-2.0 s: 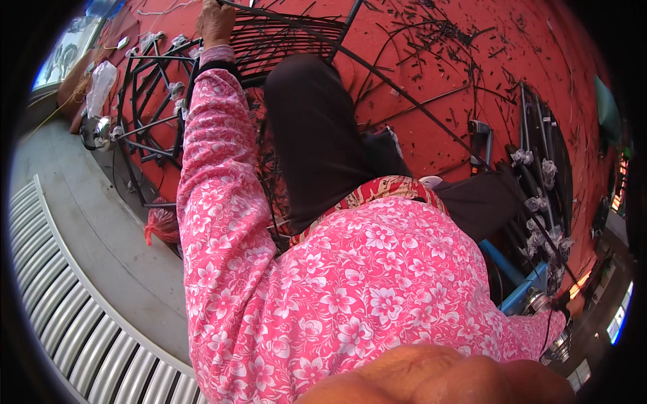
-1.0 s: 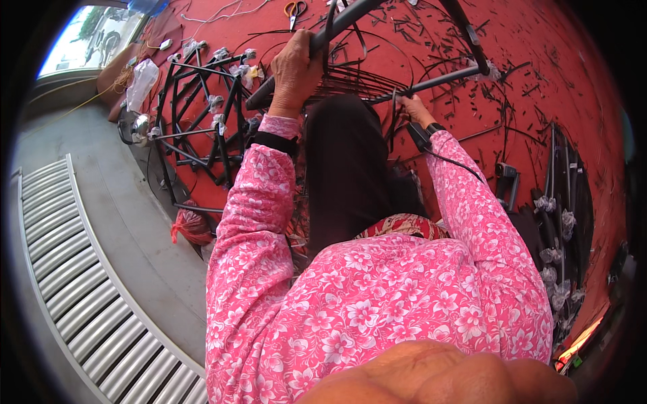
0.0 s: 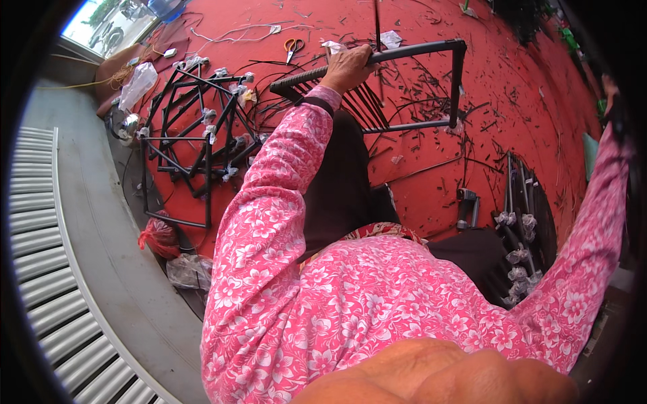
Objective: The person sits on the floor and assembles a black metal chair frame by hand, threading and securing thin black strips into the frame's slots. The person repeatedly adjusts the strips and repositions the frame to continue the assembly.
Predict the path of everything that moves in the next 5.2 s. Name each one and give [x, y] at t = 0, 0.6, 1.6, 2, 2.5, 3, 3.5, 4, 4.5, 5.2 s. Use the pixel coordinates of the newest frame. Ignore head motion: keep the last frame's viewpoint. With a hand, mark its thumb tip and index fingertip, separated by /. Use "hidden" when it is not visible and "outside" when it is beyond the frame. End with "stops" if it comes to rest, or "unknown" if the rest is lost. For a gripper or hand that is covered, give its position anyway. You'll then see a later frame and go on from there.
black metal chair frame with woven strips: [379, 91] [381, 90] [385, 97] [392, 101] [393, 100] [394, 99] [395, 100] [412, 118] [418, 138] [414, 145]
long thin black strip: [377, 25] hidden [407, 106] [403, 128] [402, 129] [411, 128] [406, 144] [403, 146] [403, 171] [454, 139]
left hand: [379, 66]/[366, 57] [375, 65]/[362, 53] [383, 64]/[368, 52] [385, 71]/[372, 58] [373, 65]/[364, 54] [387, 61]/[379, 55] [388, 60]/[378, 51] [421, 88]/[422, 84] [441, 142]/[447, 126] [438, 124]/[448, 115]

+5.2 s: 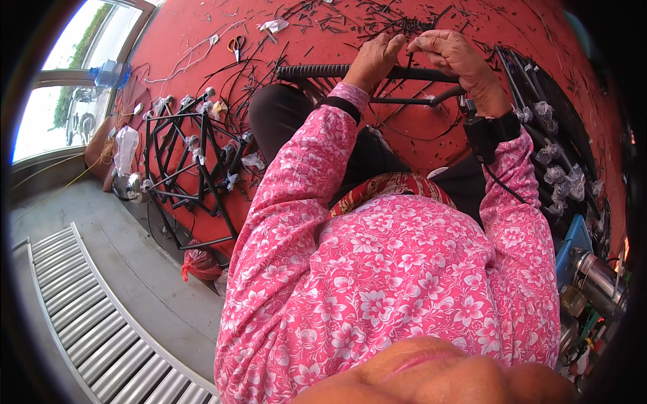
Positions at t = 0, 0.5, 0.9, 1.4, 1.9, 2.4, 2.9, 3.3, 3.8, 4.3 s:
long thin black strip: [409, 59] [407, 47] [403, 57] [400, 64] [396, 61] [480, 55] [499, 48] [404, 99] [412, 112] [410, 65]
left hand: [396, 51]/[400, 38] [400, 68]/[392, 60] [409, 89]/[391, 73] [408, 89]/[397, 73] [405, 90]/[402, 75] [404, 65]/[397, 50] [392, 70]/[386, 53] [406, 83]/[400, 67] [402, 78]/[404, 65] [408, 89]/[402, 71]
right hand: [420, 40]/[413, 51] [413, 20]/[403, 27] [402, 31]/[396, 40] [391, 46]/[395, 57] [392, 45]/[394, 55] [556, 114]/[552, 104] unknown

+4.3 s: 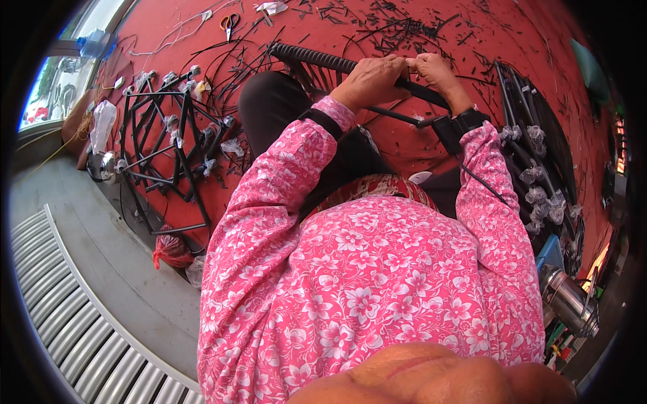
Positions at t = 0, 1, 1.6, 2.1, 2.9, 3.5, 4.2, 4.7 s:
black metal chair frame with woven strips: [380, 91] [382, 90] [379, 92] [378, 93] [362, 50] [283, 14] [310, 24] [342, 48]
long thin black strip: [409, 69] [403, 101] [417, 63] [413, 64] [473, 61] [400, 68] [549, 74] [529, 56]
left hand: [406, 94]/[404, 75] [410, 90]/[406, 76] [404, 91]/[409, 76] [408, 94]/[414, 78] [381, 23]/[372, 10] [236, 5]/[225, 7] [276, 5]/outside [331, 32]/[321, 16]
right hand: [404, 57]/[409, 66] [401, 102]/[401, 98] [425, 39]/[415, 40] [417, 48]/[410, 50] [540, 158]/[537, 159] [520, 198]/[526, 206] unknown

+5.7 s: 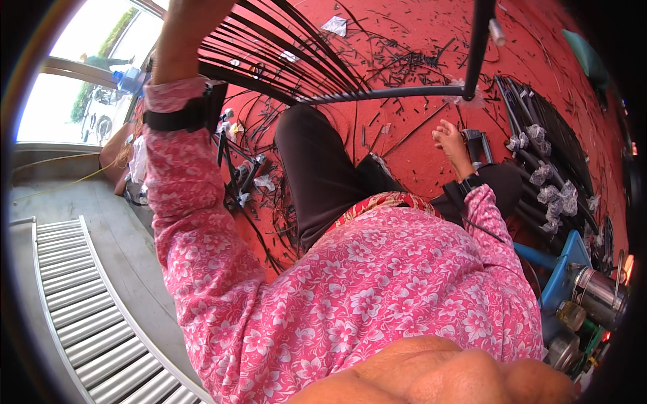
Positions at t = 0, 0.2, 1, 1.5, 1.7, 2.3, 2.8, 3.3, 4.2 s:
black metal chair frame with woven strips: [339, 40] [336, 34] [355, 56] [373, 75] [373, 96] [374, 97] [373, 100] [371, 100] [375, 104]
long thin black strip: [364, 35] [378, 16] [403, 75] [392, 108] [389, 118] [393, 120] [397, 81] [388, 82] [431, 52]
left hand: outside outside outside [396, 56]/[388, 40] [395, 87]/[392, 71] [398, 88]/[390, 76] [398, 98]/[385, 86] [400, 100]/[390, 87] [402, 106]/[399, 93]
right hand: [432, 130]/[440, 120] [415, 101]/[430, 84] [416, 113]/[412, 110] [364, 95]/[368, 100] [389, 114]/[389, 116] [404, 130]/[404, 135] [402, 71]/[402, 77] [389, 76]/[394, 78] [465, 44]/[461, 37]

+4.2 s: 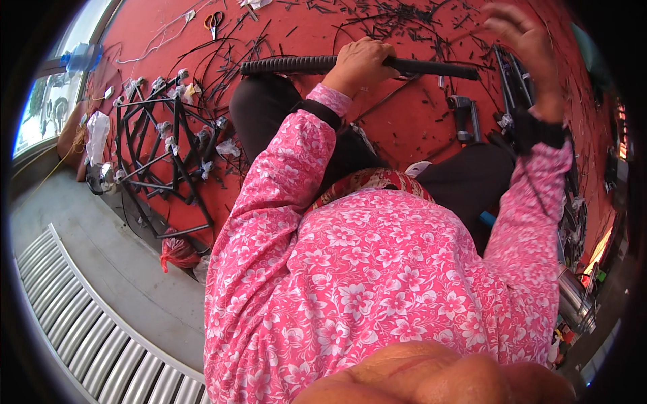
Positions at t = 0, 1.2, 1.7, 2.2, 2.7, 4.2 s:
black metal chair frame with woven strips: [361, 68] [354, 73] [356, 74] [367, 87] stops
long thin black strip: [445, 20] hidden [387, 68] [394, 63] [402, 60] hidden
left hand: [396, 74]/[392, 56] [391, 87]/[377, 78] [394, 89]/[379, 76] [362, 32]/[358, 27] [404, 90]/[411, 78] [410, 95]/[406, 81]

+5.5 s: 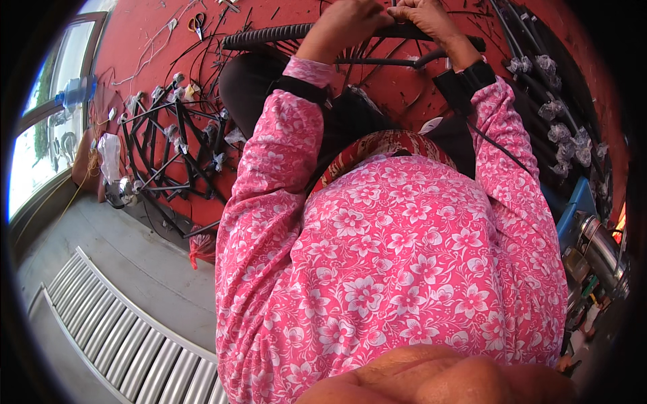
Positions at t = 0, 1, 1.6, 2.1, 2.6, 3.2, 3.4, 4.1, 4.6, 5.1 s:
black metal chair frame with woven strips: [354, 46] [354, 46] [328, 9] outside outside [350, 34] [353, 35] [352, 43] [351, 47] [353, 50]
long thin black strip: [387, 14] [398, 17] [363, 6] [387, 1] [396, 34] [413, 81] [425, 81] [403, 40] [416, 2] [410, 28]
left hand: [387, 20]/[379, 12] [396, 38]/[404, 24] outside unknown
right hand: [392, 10]/[396, 16] outside/[397, 3] [461, 71]/[460, 65] [409, 42]/[410, 21] [396, 44]/[389, 51] [388, 48]/[384, 56] [400, 51]/[396, 61] [414, 13]/[406, 25] [411, 18]/[402, 15] [423, 16]/[414, 16]

